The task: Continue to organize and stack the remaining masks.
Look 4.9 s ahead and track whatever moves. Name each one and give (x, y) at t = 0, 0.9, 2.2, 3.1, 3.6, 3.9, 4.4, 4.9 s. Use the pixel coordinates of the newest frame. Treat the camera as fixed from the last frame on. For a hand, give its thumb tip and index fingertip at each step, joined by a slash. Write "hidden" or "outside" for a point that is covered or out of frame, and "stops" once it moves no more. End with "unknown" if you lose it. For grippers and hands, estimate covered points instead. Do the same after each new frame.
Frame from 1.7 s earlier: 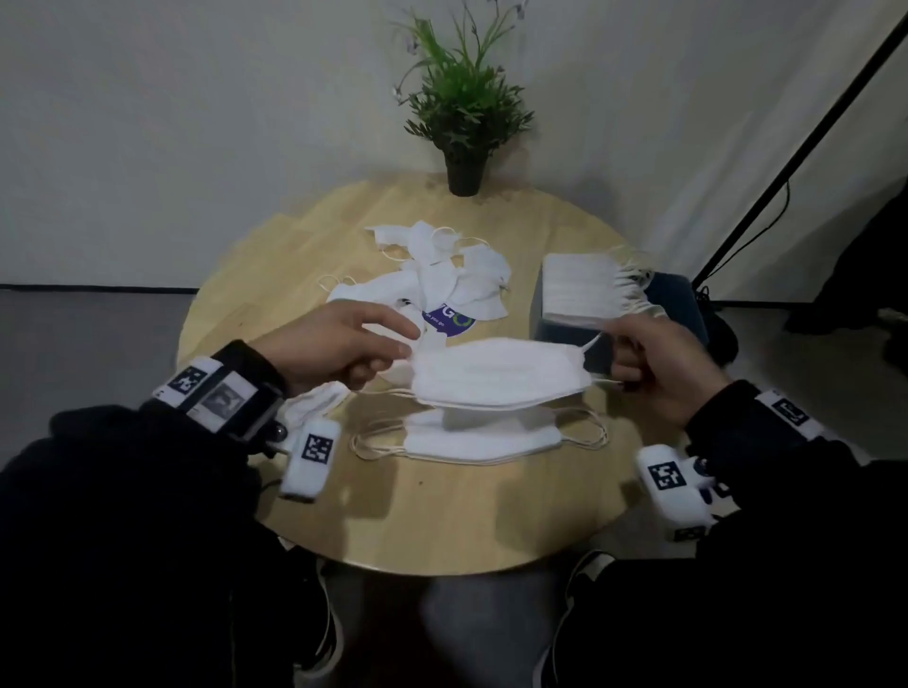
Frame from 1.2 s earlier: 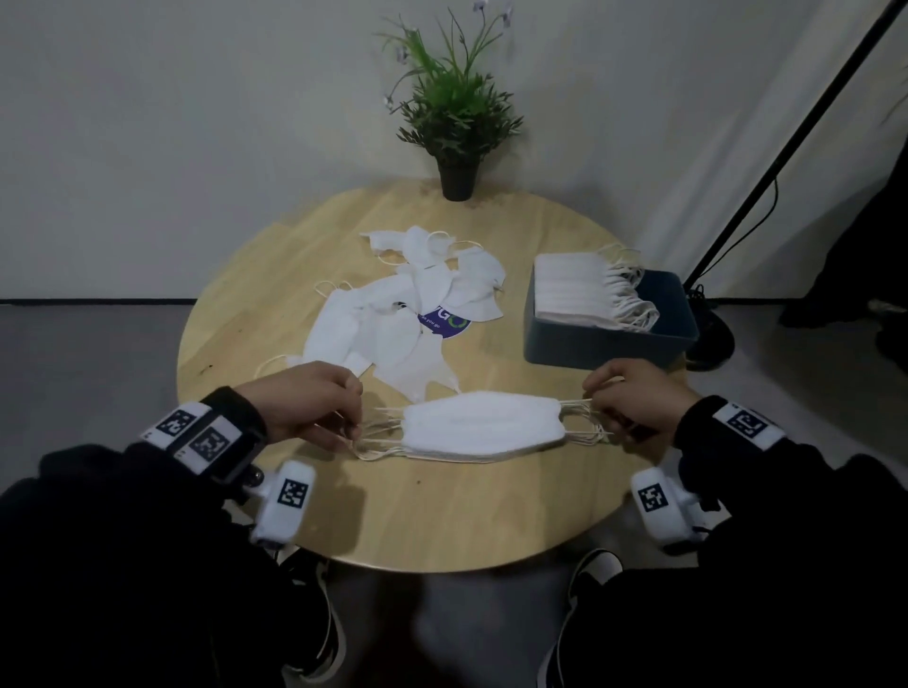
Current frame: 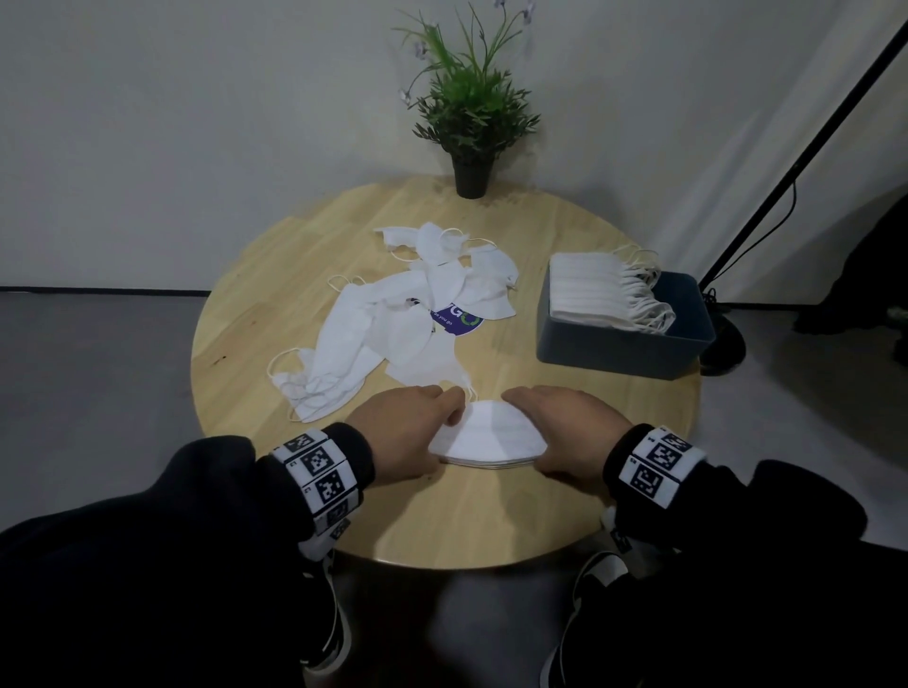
white fish-shaped mask: (340, 335) (338, 274) (379, 212) (464, 275) (430, 265) (408, 305) (420, 320) (438, 331)
white fish-shaped mask: (329, 383) (353, 306) (412, 271) (491, 330) (484, 329) (486, 297) (490, 291) (454, 331)
left hand: (434, 459)/(447, 421) (335, 312)/(315, 282) (376, 269)/(385, 257) (434, 317)/(415, 278) (395, 277)/(396, 261) (384, 278)/(398, 264) (418, 300)/(430, 273) (450, 333)/(446, 308)
right hand: (539, 460)/(510, 412) (496, 374)/(497, 357) (499, 319)/(517, 283) (478, 305)/(479, 300) (482, 323)/(497, 288) (492, 313)/(493, 300) (477, 325)/(477, 294) (459, 327)/(450, 302)

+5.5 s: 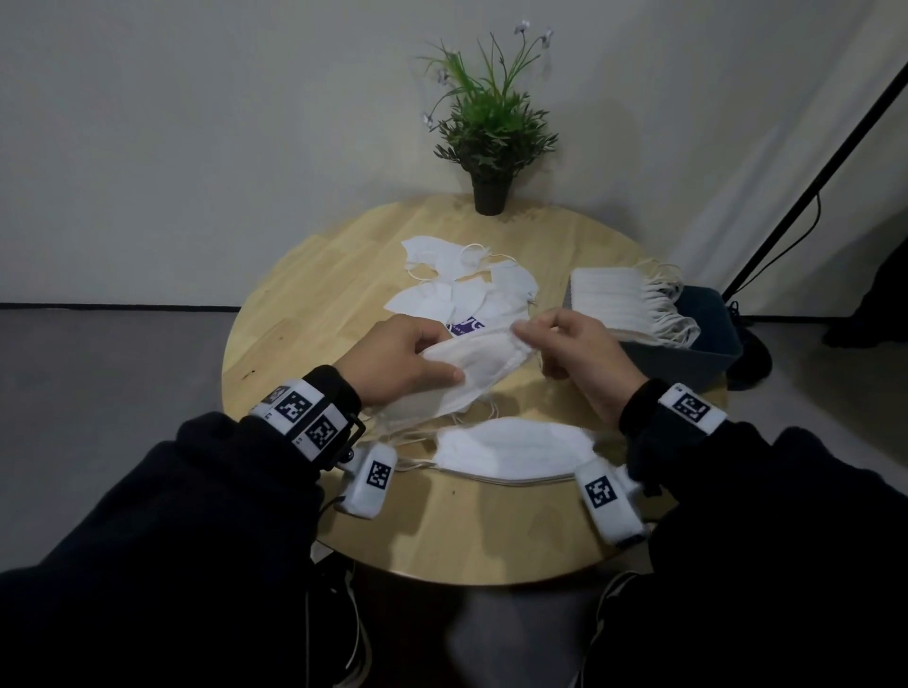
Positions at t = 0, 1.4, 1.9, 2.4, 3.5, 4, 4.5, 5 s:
white fish-shaped mask: (457, 372) (531, 385) (525, 450) (516, 452) (516, 451) (516, 451) (516, 451) hidden
white fish-shaped mask: (463, 377) (528, 390) (522, 454) hidden hidden hidden hidden hidden
white fish-shaped mask: hidden (415, 342) (415, 342) (415, 342) (419, 299) (562, 351) (507, 379) (514, 432)
left hand: (462, 375)/(451, 367) (391, 344)/(395, 339) (403, 438)/(396, 422) (473, 500)/(484, 442) (401, 299)/(410, 285) (504, 352)/(507, 325) (469, 384)/(449, 402) (434, 419)/(400, 414)
right hand: (511, 326)/(533, 340) (670, 377)/(664, 373) (645, 429)/(631, 425) (556, 496)/(523, 407) (515, 380)/(518, 367) (543, 358)/(537, 344) (585, 338)/(577, 342) (630, 425)/(650, 425)

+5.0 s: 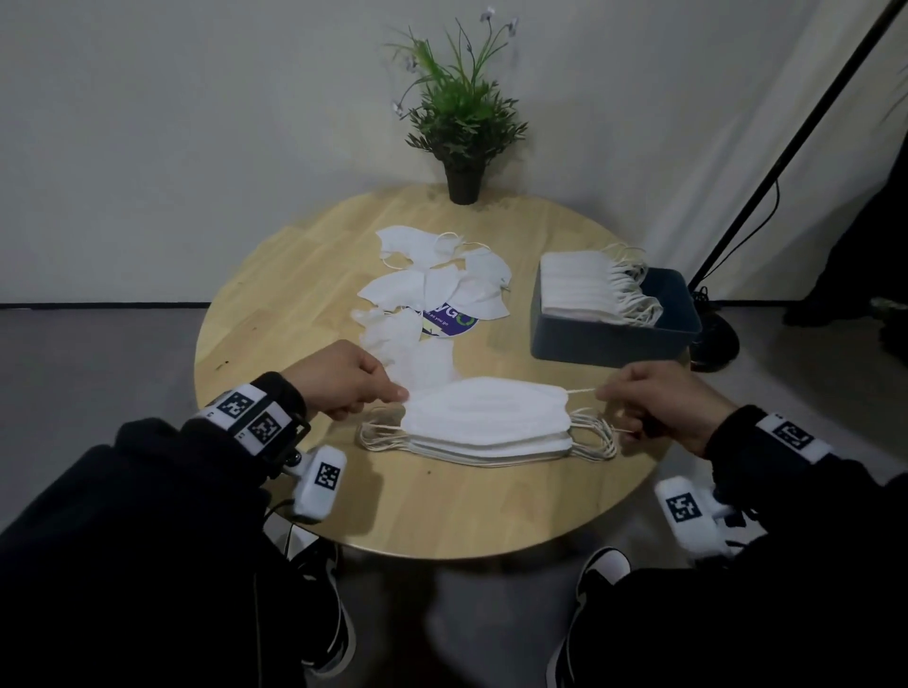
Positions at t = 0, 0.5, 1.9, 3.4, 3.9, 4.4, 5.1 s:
stack of white masks: (488, 445) (488, 445) (487, 445) (483, 418) (440, 409) (460, 410) (443, 314)
white fish-shaped mask: (485, 410) (489, 424) (487, 438) hidden hidden hidden hidden
left hand: (407, 400)/(372, 396) (411, 406)/(393, 409) (444, 477)/(473, 408) (482, 444)/(465, 404) (446, 430)/(437, 411) (473, 426)/(468, 408) (467, 323)/(453, 306)
right hand: (596, 400)/(614, 399) (589, 409)/(601, 407) (533, 477)/(512, 427) (480, 434)/(493, 407) (524, 359)/(526, 383) (548, 327)/(568, 337) (497, 320)/(483, 295)

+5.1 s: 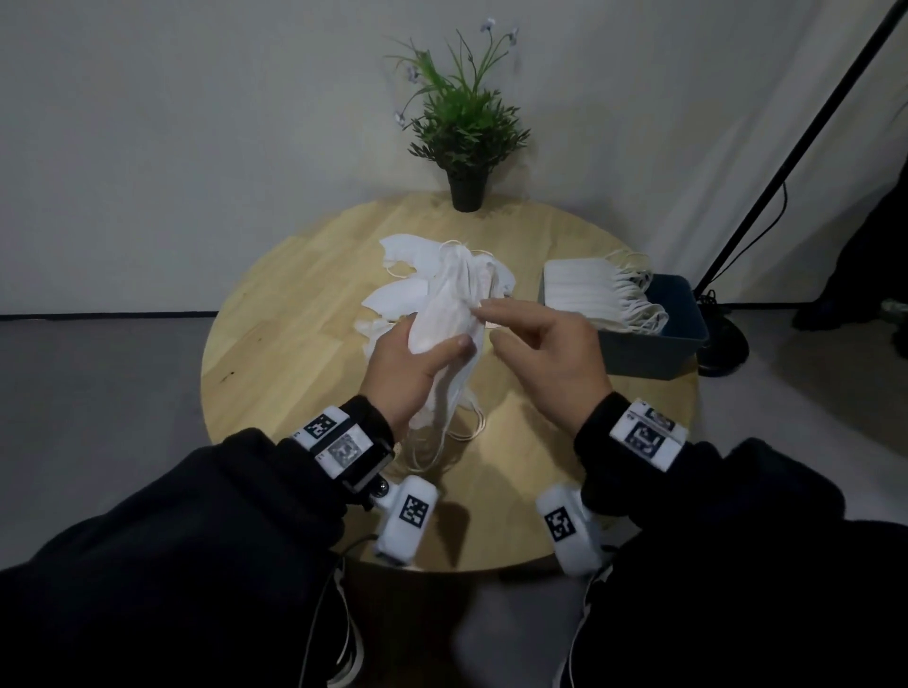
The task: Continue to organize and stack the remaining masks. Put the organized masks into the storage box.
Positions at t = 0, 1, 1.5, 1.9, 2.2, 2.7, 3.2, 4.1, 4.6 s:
stack of white masks: (444, 326) (539, 338) (629, 325) (563, 323) (532, 351) (492, 340) (341, 201) (342, 179) (380, 195)
blue storage box: (624, 325) (624, 325) (624, 325) (624, 325) (624, 325) (624, 325) (624, 325) (593, 326) (570, 346)
left hand: (469, 334)/(455, 317) (502, 379)/(503, 401) (459, 325)/(473, 327) (503, 379)/(526, 377) (500, 380)/(480, 355) (467, 384)/(486, 352) (354, 268)/(355, 221) (360, 249)/(357, 208) (392, 260)/(386, 223)
right hand: (499, 331)/(485, 306) (553, 288)/(555, 268) (661, 287)/(674, 291) (568, 296)/(568, 273) (549, 303)/(548, 280) (513, 266)/(500, 261) (422, 401)/(425, 400) (583, 343)/(583, 247) (562, 365)/(543, 296)

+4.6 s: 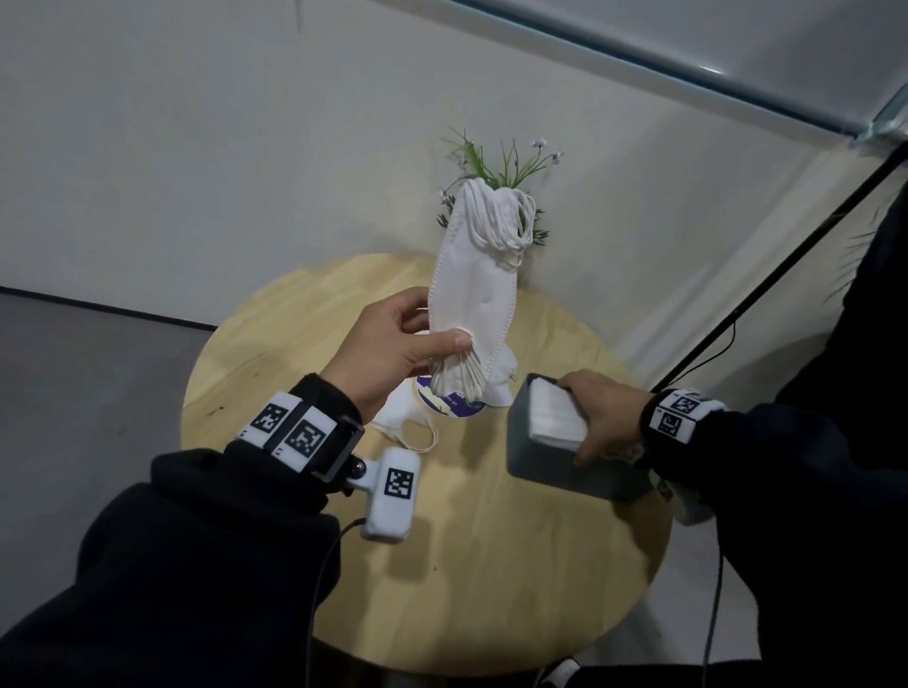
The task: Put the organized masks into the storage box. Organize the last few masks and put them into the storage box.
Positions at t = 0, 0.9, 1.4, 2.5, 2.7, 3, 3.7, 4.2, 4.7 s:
stack of white masks: (475, 288) (466, 368) (479, 390) (483, 445) (482, 451) (480, 446) hidden hidden hidden
blue storage box: (585, 447) (491, 488) (487, 490) (496, 492) (496, 492) (496, 492) (592, 443) (615, 436) (615, 436)
left hand: (464, 345)/(457, 306) (462, 421)/(449, 377) (464, 418)/(456, 394) (438, 425)/(447, 427) (433, 427)/(440, 427) (412, 401)/(430, 403) (538, 470)/(534, 435) (499, 372)/(485, 323) (496, 387)/(482, 341)
right hand: (573, 463)/(557, 390) (478, 522)/(443, 434) (474, 528)/(444, 437) (525, 440)/(515, 438) (511, 436)/(510, 442) (555, 421)/(555, 409) (655, 444)/(642, 454) (657, 406)/(656, 406) (511, 486)/(516, 490)

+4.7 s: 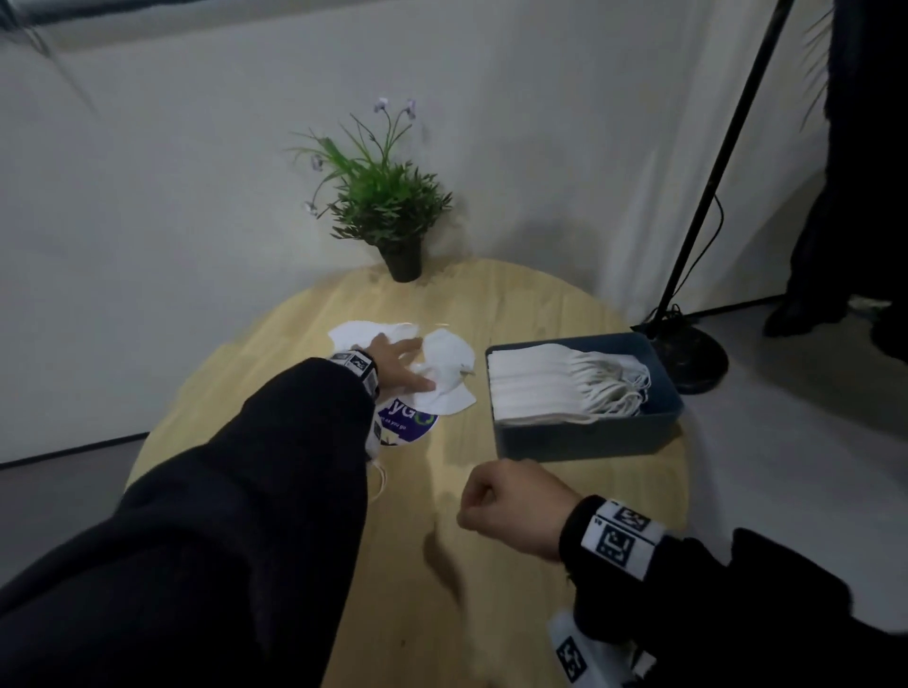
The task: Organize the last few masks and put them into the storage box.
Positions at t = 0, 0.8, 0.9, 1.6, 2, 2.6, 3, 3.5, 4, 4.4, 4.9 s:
white folded mask: (372, 336) (425, 573) (436, 571) (448, 513) (481, 483) (458, 489) (450, 466) (430, 474) (413, 487) (410, 484) (408, 493)
white folded mask: hidden (359, 510) (365, 511) (325, 505) (256, 447) (282, 447) (358, 496) (366, 509) (365, 514) (368, 508) (371, 515)
white folded mask: (445, 373) (389, 453) (375, 452) (365, 462) stops
left hand: (441, 391)/(422, 343) (371, 575)/(379, 552) (399, 610)/(406, 578) (294, 512)/(301, 504) (241, 438)/(240, 445) (271, 433)/(271, 442) (350, 475)/(344, 476) (369, 493)/(386, 487) (368, 481)/(356, 487) (363, 474)/(356, 483) (363, 472)/(358, 480)
right hand: (457, 517)/(471, 516) (424, 466)/(419, 463) (406, 445)/(400, 440) (437, 525)/(446, 515) (470, 475)/(474, 441) (420, 492)/(449, 502) (426, 458)/(428, 465) (414, 477)/(398, 470) (410, 485)/(414, 486) (415, 480)/(412, 481) (419, 491)/(411, 486)

